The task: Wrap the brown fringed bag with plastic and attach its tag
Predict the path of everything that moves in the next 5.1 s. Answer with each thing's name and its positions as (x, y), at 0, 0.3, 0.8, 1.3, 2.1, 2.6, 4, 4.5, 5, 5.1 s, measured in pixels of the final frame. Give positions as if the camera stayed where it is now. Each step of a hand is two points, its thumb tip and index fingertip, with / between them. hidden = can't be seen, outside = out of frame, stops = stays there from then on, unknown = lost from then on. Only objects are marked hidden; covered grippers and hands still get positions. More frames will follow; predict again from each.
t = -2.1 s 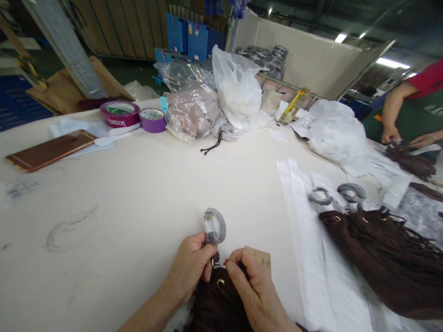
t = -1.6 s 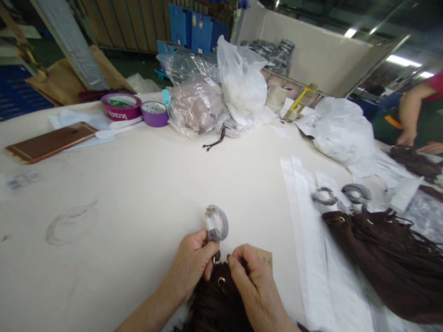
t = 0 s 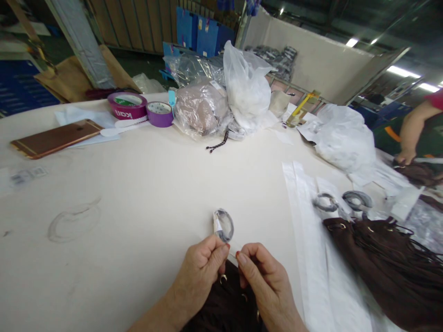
brown fringed bag: (227, 302) (225, 304) (222, 302) (221, 303) (215, 306) stops
left hand: (229, 246)/(222, 266) (224, 245)/(218, 267) (216, 236)/(211, 250) (224, 248)/(220, 256) (218, 245)/(214, 258) stops
right hand: (241, 256)/(239, 268) (235, 259)/(232, 261) (237, 254)/(230, 260) (235, 261)/(228, 267) (232, 265)/(228, 275) (231, 269)/(228, 279) (228, 271)/(221, 276) stops

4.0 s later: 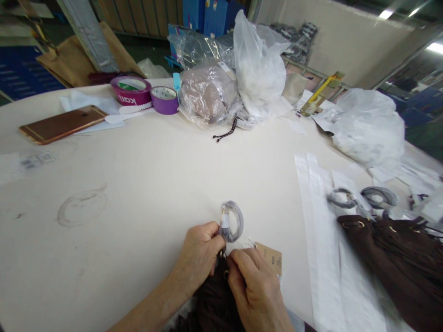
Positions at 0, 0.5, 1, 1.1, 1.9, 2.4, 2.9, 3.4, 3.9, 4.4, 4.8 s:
brown fringed bag: (218, 302) (218, 302) (219, 302) (219, 301) (219, 302) (224, 297) (229, 299) (228, 299) (227, 297) (222, 297) (222, 297)
left hand: (227, 237)/(221, 249) (227, 237)/(221, 250) (227, 237)/(221, 248) (228, 238)/(221, 249) (224, 239)/(221, 248) (226, 237)/(225, 237) (232, 246)/(232, 260) (231, 243)/(227, 256) (225, 228)/(216, 228) (222, 237)/(222, 245) (226, 234)/(217, 246)
right hand: (234, 264)/(226, 269) (236, 267)/(227, 268) (237, 265)/(230, 268) (236, 263)/(229, 268) (236, 261)/(230, 267) (241, 253)/(237, 264) (244, 253)/(238, 263) (242, 255)/(236, 263) (243, 255)/(236, 264) (244, 259)/(237, 268) (240, 261)/(235, 271)

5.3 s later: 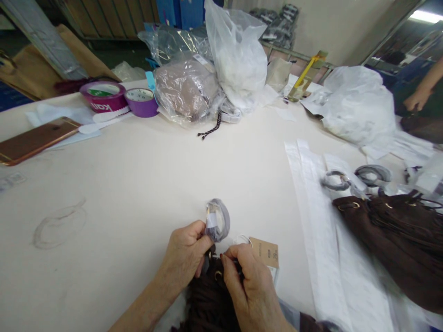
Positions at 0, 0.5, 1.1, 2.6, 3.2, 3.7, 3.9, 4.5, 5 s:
brown fringed bag: (211, 301) (210, 304) (211, 305) (212, 285) (209, 288) (208, 293) (208, 295) (208, 298) (211, 299)
coiled plastic-wrapped bag strap: (217, 219) (218, 220) (217, 219) (209, 221) (212, 222) (218, 217) (223, 217) (221, 222) (222, 223)
left hand: (215, 234)/(207, 247) (214, 235)/(209, 246) (215, 235)/(206, 248) (207, 235)/(206, 245) (210, 232)/(206, 252) (212, 235)/(206, 247) (209, 238)/(205, 250) (198, 255)/(207, 257) (207, 255)/(210, 262)
right hand: (230, 259)/(226, 268) (228, 261)/(223, 269) (230, 261)/(227, 270) (228, 254)/(223, 263) (223, 254)/(218, 264) (221, 250)/(211, 258) (221, 247)/(214, 256) (213, 251)/(216, 261) (213, 251)/(217, 260)

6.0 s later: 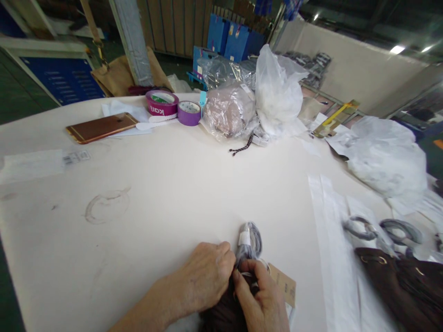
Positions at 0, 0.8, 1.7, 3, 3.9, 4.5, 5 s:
brown fringed bag: (227, 314) (226, 316) (226, 312) outside outside hidden hidden
coiled plastic-wrapped bag strap: (249, 241) (250, 241) (248, 241) (255, 242) (265, 262) (265, 266) (259, 271)
left hand: (225, 269)/(227, 274) (225, 270)/(227, 273) (218, 267)/(221, 266) (192, 235)/(209, 228) (209, 254)/(212, 259) (217, 249)/(220, 252) (218, 246)/(221, 249)
right hand: (238, 269)/(237, 273) (242, 273)/(238, 274) (242, 272)/(239, 273) (238, 268)/(236, 269) (247, 273)/(241, 275) (245, 271)/(241, 274) (241, 270)/(240, 275)

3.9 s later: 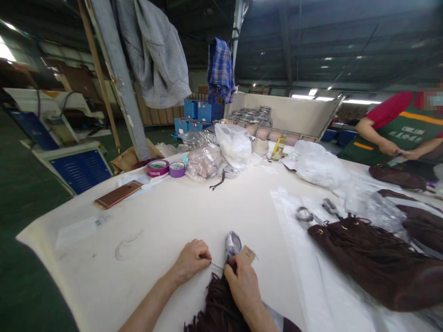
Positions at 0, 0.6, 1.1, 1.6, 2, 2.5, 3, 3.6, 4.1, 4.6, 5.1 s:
brown fringed bag: (228, 310) (225, 318) (212, 330) (233, 317) (232, 318) outside outside outside outside outside outside
brown paper hang tag with string: (247, 255) (247, 255) (247, 255) (239, 263) (235, 261) (233, 280) (204, 302) (202, 308) (199, 291) (160, 264) hidden
coiled plastic-wrapped bag strap: (233, 243) (232, 245) (228, 248) (222, 253) stops
left hand: (206, 262)/(208, 264) (211, 257)/(213, 259) (211, 255)/(214, 257) (207, 249)/(210, 251) (210, 256)/(213, 257) (211, 264)/(211, 265) (211, 261)/(212, 260) (200, 306)/(204, 302) (192, 288)/(191, 273) (151, 264)/(152, 254) (203, 254)/(198, 257)
right hand: (232, 265)/(229, 269) (231, 265)/(229, 269) (229, 265)/(228, 270) (256, 272)/(241, 260) (241, 264)/(234, 263) (235, 270)/(233, 274) (212, 284)/(205, 278) (209, 283)/(210, 284) (220, 281)/(210, 283) (226, 292)/(217, 274) (248, 281)/(240, 269)

